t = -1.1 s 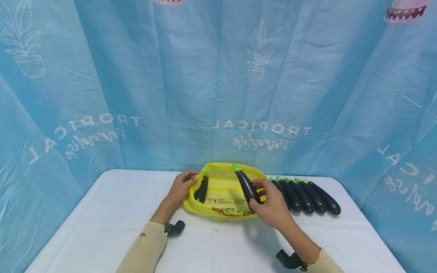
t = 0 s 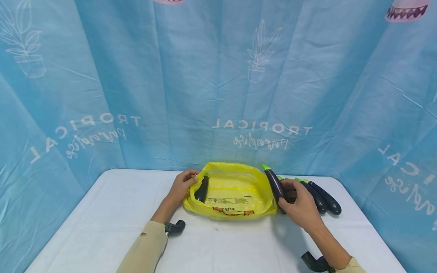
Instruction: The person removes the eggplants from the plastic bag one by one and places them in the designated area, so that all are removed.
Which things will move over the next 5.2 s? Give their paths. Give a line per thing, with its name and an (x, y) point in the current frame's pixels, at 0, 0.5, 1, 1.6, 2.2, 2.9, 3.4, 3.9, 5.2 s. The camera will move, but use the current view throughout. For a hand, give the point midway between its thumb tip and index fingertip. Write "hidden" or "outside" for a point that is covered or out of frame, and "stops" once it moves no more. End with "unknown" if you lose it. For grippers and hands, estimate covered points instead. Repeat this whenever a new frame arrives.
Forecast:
dark purple eggplant with green stem: (277, 187) (293, 184) (310, 182) (327, 183) (336, 187) (337, 195) (335, 196) (334, 195) (339, 199)
right hand: (275, 190) (293, 188) (308, 184) (327, 184) (338, 187) (339, 195) (337, 196) (336, 193) (304, 179)

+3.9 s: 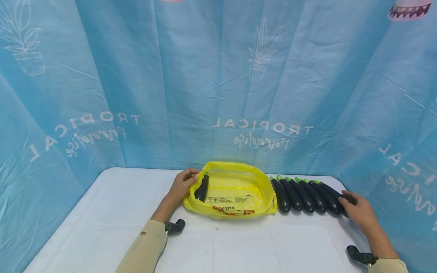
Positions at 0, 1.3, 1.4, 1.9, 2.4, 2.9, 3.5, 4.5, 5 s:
right hand: (336, 193) (305, 179) (300, 179) (281, 182) (263, 183) (247, 184) (227, 186) (205, 187) (198, 186)

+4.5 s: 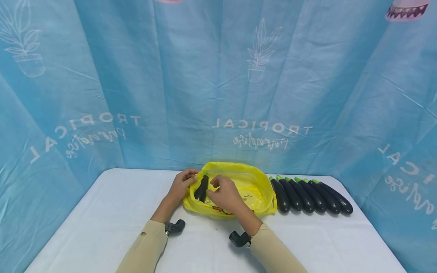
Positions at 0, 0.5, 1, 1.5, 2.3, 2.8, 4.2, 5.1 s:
dark purple eggplant with green stem: (201, 189) (201, 189) (201, 187) (201, 187) (207, 189) (212, 191) (232, 196) (254, 206)
right hand: (204, 187) (198, 187) (198, 184) (199, 182) (203, 188) (206, 188) (228, 190) (250, 200)

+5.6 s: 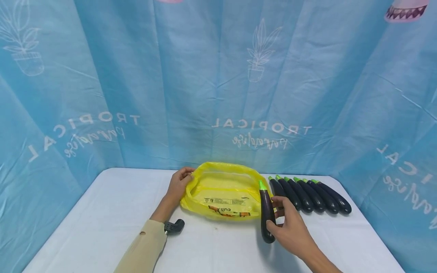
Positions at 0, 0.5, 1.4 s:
dark purple eggplant with green stem: (267, 214) (282, 229) (292, 244)
right hand: (263, 208) (276, 221) (287, 236)

